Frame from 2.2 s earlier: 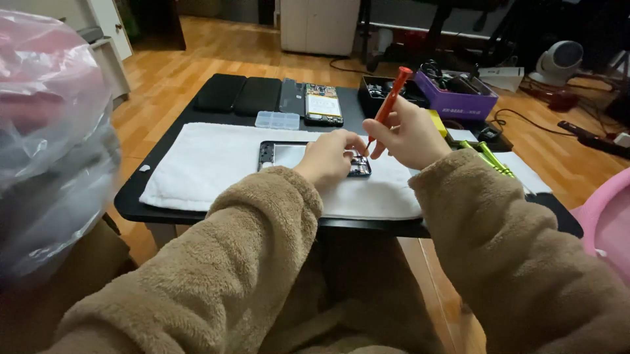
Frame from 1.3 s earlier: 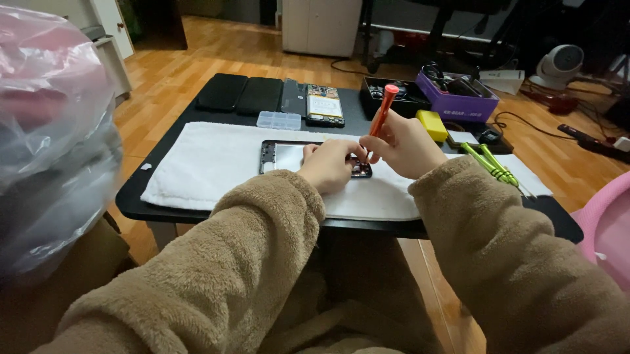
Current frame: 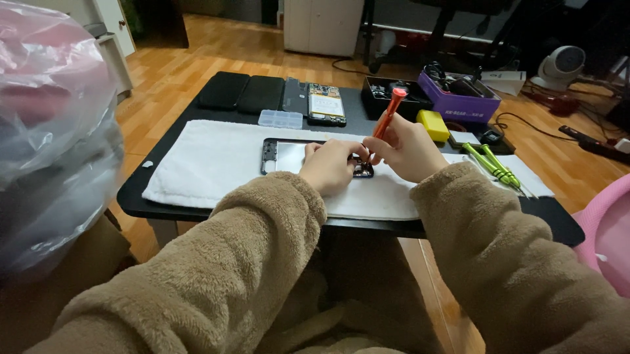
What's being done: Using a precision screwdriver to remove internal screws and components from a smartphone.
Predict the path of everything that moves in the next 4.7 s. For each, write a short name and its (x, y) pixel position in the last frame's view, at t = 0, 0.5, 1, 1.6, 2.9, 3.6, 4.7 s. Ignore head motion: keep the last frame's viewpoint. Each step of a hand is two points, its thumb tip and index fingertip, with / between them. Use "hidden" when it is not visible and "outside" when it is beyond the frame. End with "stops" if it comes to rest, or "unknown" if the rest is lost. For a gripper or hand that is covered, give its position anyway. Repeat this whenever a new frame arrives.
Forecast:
red precision screwdriver: (386, 121) (398, 123) (404, 121) (403, 122) (404, 118) (404, 120) (409, 117)
left hand: (354, 163)/(367, 163) (358, 164)/(366, 157) (369, 164)/(368, 159) (366, 160)/(365, 158) (365, 161)/(365, 157) (363, 159)/(365, 157) (364, 152)/(363, 149)
right hand: (366, 141)/(373, 137) (375, 136)/(380, 132) (380, 129)/(383, 130) (378, 130)/(381, 129) (378, 129)/(381, 126) (378, 129)/(381, 127) (382, 124)/(384, 123)

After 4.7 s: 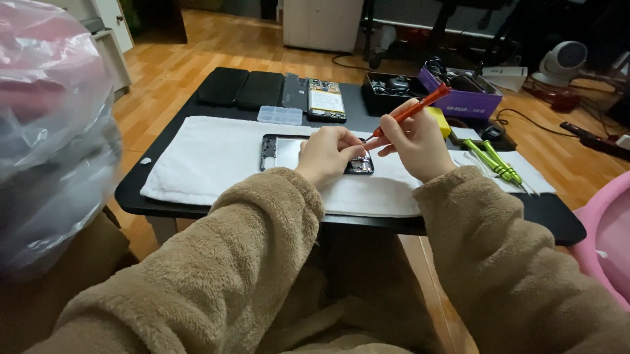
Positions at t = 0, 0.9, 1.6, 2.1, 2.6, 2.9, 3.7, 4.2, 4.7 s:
red precision screwdriver: (408, 112) (410, 111) (407, 114) (399, 110) (392, 113) (393, 114) (388, 114) (386, 117) (394, 120)
left hand: (363, 148)/(363, 146) (362, 152)/(363, 147) (362, 150)/(363, 145) (361, 154)/(364, 148) (359, 156)/(366, 152) (352, 155)/(372, 157) (348, 157)/(367, 163) (349, 157)/(367, 160) (357, 158)/(364, 153)
right hand: (381, 119)/(383, 119) (382, 119)/(386, 119) (380, 121)/(384, 120) (374, 126)/(376, 126) (369, 131)/(374, 128) (372, 132)/(376, 129) (369, 134)/(374, 132) (367, 137)/(372, 132) (372, 135)/(377, 133)

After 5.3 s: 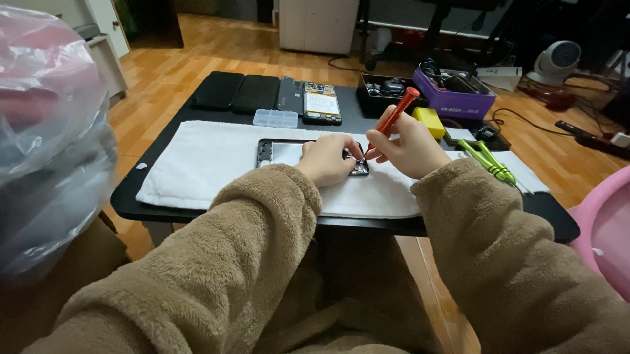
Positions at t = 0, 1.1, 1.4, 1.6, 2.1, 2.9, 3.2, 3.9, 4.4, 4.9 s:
red precision screwdriver: (390, 122) (387, 122) (387, 122) (387, 123) (388, 123) (389, 124) (390, 124) (376, 115) (385, 115) (383, 120)
left hand: (355, 161)/(362, 158) (354, 162)/(360, 161) (353, 161)/(360, 160) (353, 161)/(360, 160) (354, 161)/(362, 160) (353, 162)/(361, 160) (354, 161)/(361, 160) (357, 161)/(359, 158) (368, 155)/(366, 155) (366, 158)/(366, 156)
right hand: (369, 134)/(373, 133) (367, 137)/(372, 135) (366, 138)/(371, 135) (365, 138)/(372, 135) (366, 138)/(372, 136) (367, 138)/(373, 136) (368, 137)/(373, 136) (358, 134)/(366, 132) (358, 134)/(374, 137) (384, 114)/(378, 108)

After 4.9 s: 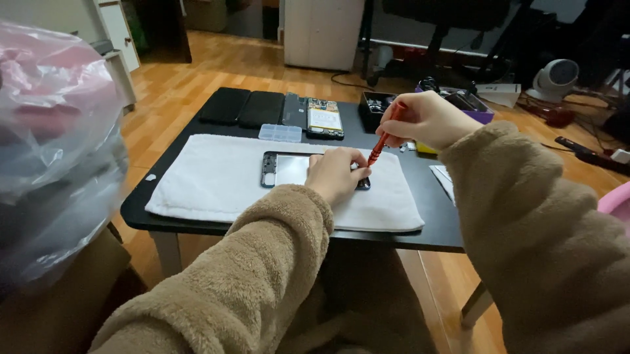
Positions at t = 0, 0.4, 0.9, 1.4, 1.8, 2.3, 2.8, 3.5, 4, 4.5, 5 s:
left hand: (368, 172)/(368, 170) (367, 173)/(368, 172) (363, 173)/(367, 169) (332, 163)/(334, 155) stops
right hand: (385, 131)/(379, 124) (373, 126)/(379, 123) (375, 134)/(372, 127) (371, 133)/(371, 135) (374, 140)/(374, 145) (374, 139)/(370, 133) (367, 142)/(376, 146) (378, 143)/(373, 136) (365, 133)/(382, 145) (388, 136)/(383, 134) (383, 139)/(383, 135)

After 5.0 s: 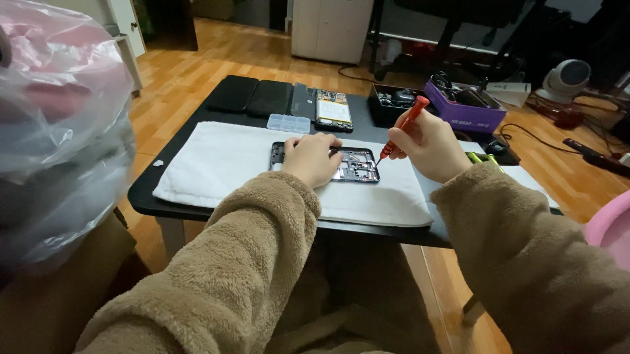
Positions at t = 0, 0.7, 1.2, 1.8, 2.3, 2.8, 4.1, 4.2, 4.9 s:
red precision screwdriver: (402, 130) (396, 129) (388, 124) (398, 121) (395, 124) (393, 123) (421, 133) (420, 133) (372, 122)
left hand: (340, 154)/(340, 144) (339, 154)/(340, 145) (340, 153)/(341, 145) (341, 154)/(341, 146) (340, 155)/(340, 145) (339, 154)/(341, 146) (344, 160)/(353, 165) (344, 161)/(352, 164) (350, 142)/(350, 139)
right hand: (393, 133)/(393, 129) (389, 137)/(388, 140) (365, 134)/(380, 143) (382, 131)/(383, 132) (384, 128)/(385, 131) (379, 130)/(382, 134) (410, 145)/(412, 140) (409, 144)/(411, 139) (357, 132)/(356, 135)

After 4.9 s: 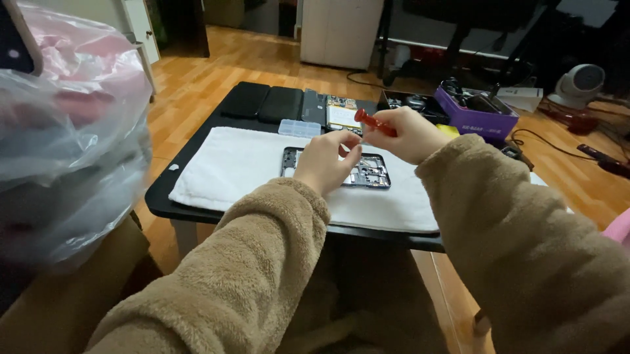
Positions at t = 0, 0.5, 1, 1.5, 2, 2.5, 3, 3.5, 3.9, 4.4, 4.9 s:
red precision screwdriver: (384, 128) (382, 134) (377, 138) (383, 132) (381, 134) (394, 152) (390, 154) stops
tiny phone component: (361, 140) (360, 143) (354, 144) (361, 147) (362, 149) (377, 170) (375, 170) (375, 170) (375, 170) hidden hidden
left hand: (362, 148)/(362, 145) (362, 148)/(364, 147) (354, 149)/(362, 147) (360, 154)/(361, 146) (360, 156)/(362, 148) (350, 161)/(360, 155) (351, 163)/(364, 166) (358, 168)/(368, 172) (357, 170)/(367, 173) (361, 172)/(371, 174) (357, 170)/(369, 168)
right hand: (368, 138)/(367, 140) (367, 142)/(364, 142) (363, 144)/(367, 147) (367, 149)/(366, 146) (368, 150)/(366, 146) (383, 169)/(375, 162) (380, 168)/(379, 166) stops

